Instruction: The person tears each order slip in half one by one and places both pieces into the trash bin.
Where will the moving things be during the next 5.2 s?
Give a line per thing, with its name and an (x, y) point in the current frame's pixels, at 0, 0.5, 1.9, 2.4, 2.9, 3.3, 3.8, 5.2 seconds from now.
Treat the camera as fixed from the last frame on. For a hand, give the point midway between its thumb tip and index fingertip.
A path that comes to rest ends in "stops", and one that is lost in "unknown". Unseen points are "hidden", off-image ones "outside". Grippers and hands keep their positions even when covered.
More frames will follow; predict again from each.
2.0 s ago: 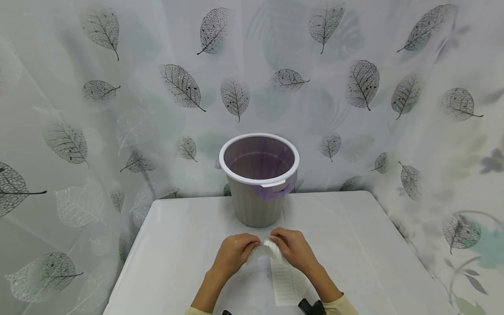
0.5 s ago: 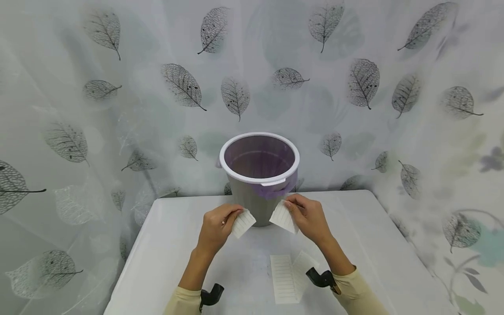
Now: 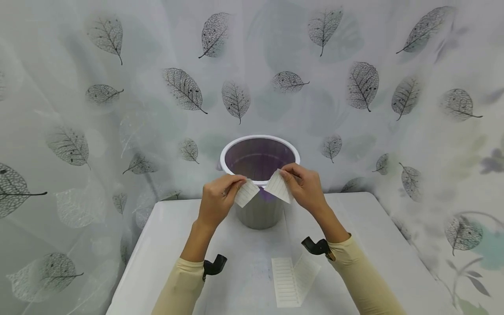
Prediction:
white lined order slip: (263, 189) (260, 166) hidden hidden hidden hidden hidden hidden
left hand: (247, 181) (248, 156) (248, 163) (243, 183) (252, 213) (260, 234) (260, 245) (270, 260)
right hand: (283, 173) (275, 152) (273, 160) (289, 182) (295, 208) (296, 232) (296, 250) (290, 268)

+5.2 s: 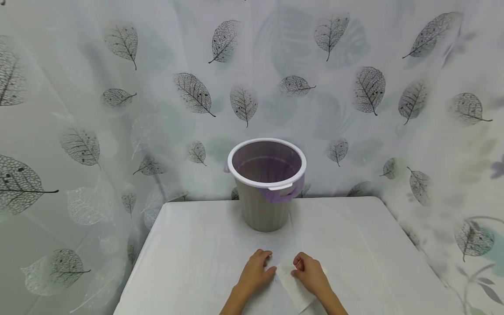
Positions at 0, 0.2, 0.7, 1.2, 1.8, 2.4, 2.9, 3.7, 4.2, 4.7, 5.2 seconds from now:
white lined order slip: (295, 287) (289, 277) (284, 261) (281, 251) (281, 256) (281, 256) (280, 252) (278, 247) (279, 246) stops
left hand: (276, 262) (278, 258) (273, 250) (270, 237) (283, 252) (285, 251) (277, 246) (275, 241) (274, 240) (271, 237) (269, 235)
right hand: (295, 270) (291, 263) (289, 251) (289, 245) (284, 253) (284, 250) (288, 243) (288, 239) (290, 237) stops

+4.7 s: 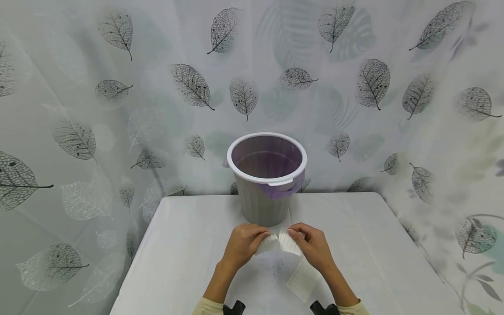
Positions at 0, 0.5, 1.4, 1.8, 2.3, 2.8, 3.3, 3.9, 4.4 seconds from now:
white lined order slip: (279, 243) (279, 242) (275, 227) (272, 202) (270, 177) (268, 162) (267, 161) (267, 163) hidden
left hand: (271, 234) (269, 232) (254, 215) (251, 192) (253, 167) (256, 150) (255, 150) (258, 152) (258, 153)
right hand: (291, 233) (293, 232) (300, 217) (296, 190) (290, 165) (280, 149) (276, 151) stops

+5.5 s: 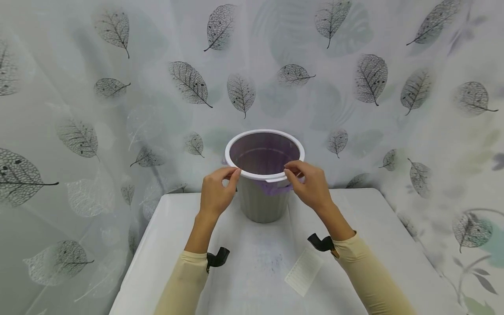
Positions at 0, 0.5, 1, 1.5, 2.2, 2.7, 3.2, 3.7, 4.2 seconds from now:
white lined order slip: (304, 271) (304, 271) (304, 271) (304, 271) (304, 271) (304, 271) (290, 273) (282, 264) (276, 255)
left hand: (241, 171) (252, 207) (264, 238) (273, 258) (288, 273) (283, 273) (289, 270) (282, 265) (277, 252)
right hand: (287, 170) (288, 206) (292, 234) (296, 251) (299, 259) (297, 259) (295, 260) (291, 253) (286, 249)

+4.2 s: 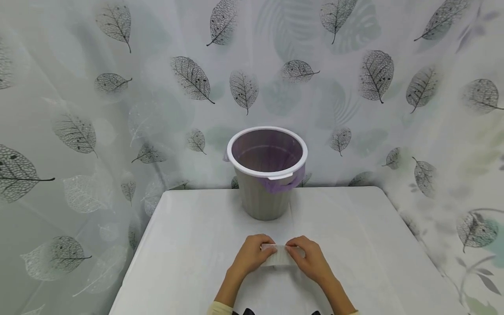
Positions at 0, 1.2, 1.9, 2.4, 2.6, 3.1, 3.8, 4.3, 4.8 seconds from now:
white lined order slip: (280, 255) (283, 265) (279, 257) (278, 251) (278, 250) (279, 245) (277, 240) (270, 216) (264, 170)
left hand: (279, 250) (282, 252) (275, 247) (273, 242) (273, 240) (271, 235) (262, 228) (248, 206) (250, 163)
right hand: (288, 248) (281, 250) (287, 245) (288, 240) (289, 238) (291, 233) (297, 228) (294, 208) (283, 159)

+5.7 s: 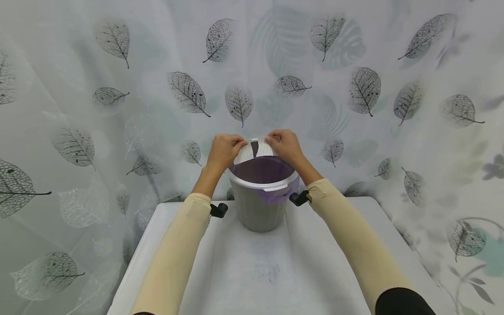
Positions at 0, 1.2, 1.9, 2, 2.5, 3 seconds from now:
white lined order slip: (255, 151) (256, 157) (256, 164) (266, 161) hidden hidden
left hand: (249, 142) (249, 149) (250, 154) (250, 154) (248, 153) (238, 174)
right hand: (268, 139) (270, 147) (267, 152) (267, 152) (267, 153) (273, 175)

